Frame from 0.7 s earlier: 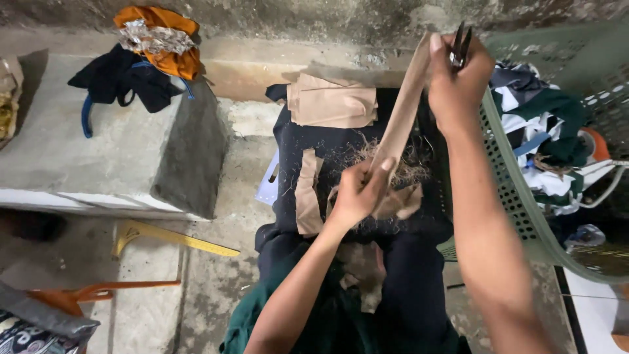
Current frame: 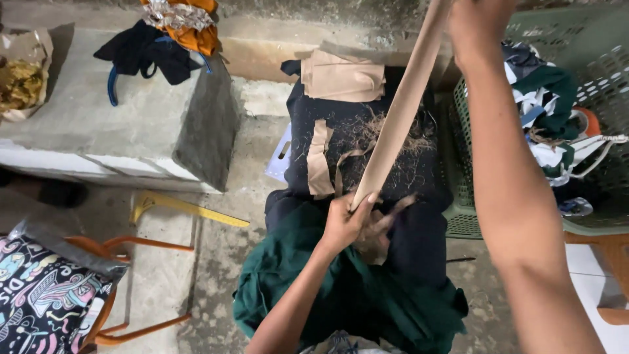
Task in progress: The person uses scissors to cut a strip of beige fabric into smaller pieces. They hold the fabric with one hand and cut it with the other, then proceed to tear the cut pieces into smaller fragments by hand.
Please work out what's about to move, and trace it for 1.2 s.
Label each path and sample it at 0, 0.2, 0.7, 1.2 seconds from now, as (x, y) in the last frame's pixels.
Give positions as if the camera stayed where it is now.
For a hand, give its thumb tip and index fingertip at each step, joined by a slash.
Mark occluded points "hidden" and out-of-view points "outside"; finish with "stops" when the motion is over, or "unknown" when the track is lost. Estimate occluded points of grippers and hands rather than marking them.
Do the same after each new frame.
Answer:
long beige fabric strip: (398, 116) (383, 122) (353, 134) (352, 145)
small black scissors: (429, 32) (420, 36) (402, 46) (442, 107)
left hand: (374, 198)/(374, 213) (357, 210)/(351, 231) (361, 172)/(357, 184) (349, 185)/(343, 172)

